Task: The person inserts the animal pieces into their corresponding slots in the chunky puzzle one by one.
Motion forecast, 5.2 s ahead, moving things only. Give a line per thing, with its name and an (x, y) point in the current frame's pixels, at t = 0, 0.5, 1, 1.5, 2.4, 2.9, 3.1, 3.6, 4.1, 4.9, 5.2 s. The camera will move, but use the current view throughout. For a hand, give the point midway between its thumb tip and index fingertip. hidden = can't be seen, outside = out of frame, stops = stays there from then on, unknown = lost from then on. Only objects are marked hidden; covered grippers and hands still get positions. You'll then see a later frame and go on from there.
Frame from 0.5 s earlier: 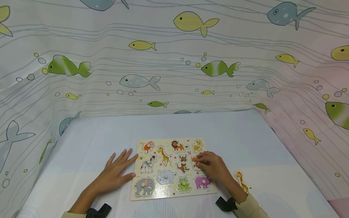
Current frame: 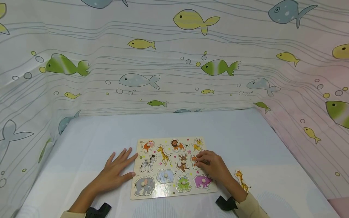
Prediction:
right hand: (193, 164) (193, 165) (195, 158) (217, 159) (245, 170) (243, 177) (242, 178) (240, 181) (240, 183) (241, 181) (237, 179)

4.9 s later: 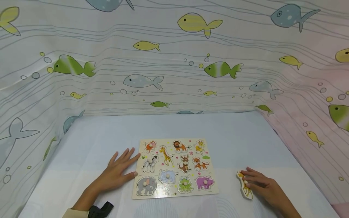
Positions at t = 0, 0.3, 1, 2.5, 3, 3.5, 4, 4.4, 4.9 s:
yellow giraffe puzzle piece: (245, 185) (241, 184) (216, 162) (182, 152) (172, 152) (168, 154) (167, 156) stops
right hand: (243, 183) (238, 181) (211, 159) (177, 149) (167, 149) (162, 151) (162, 153) stops

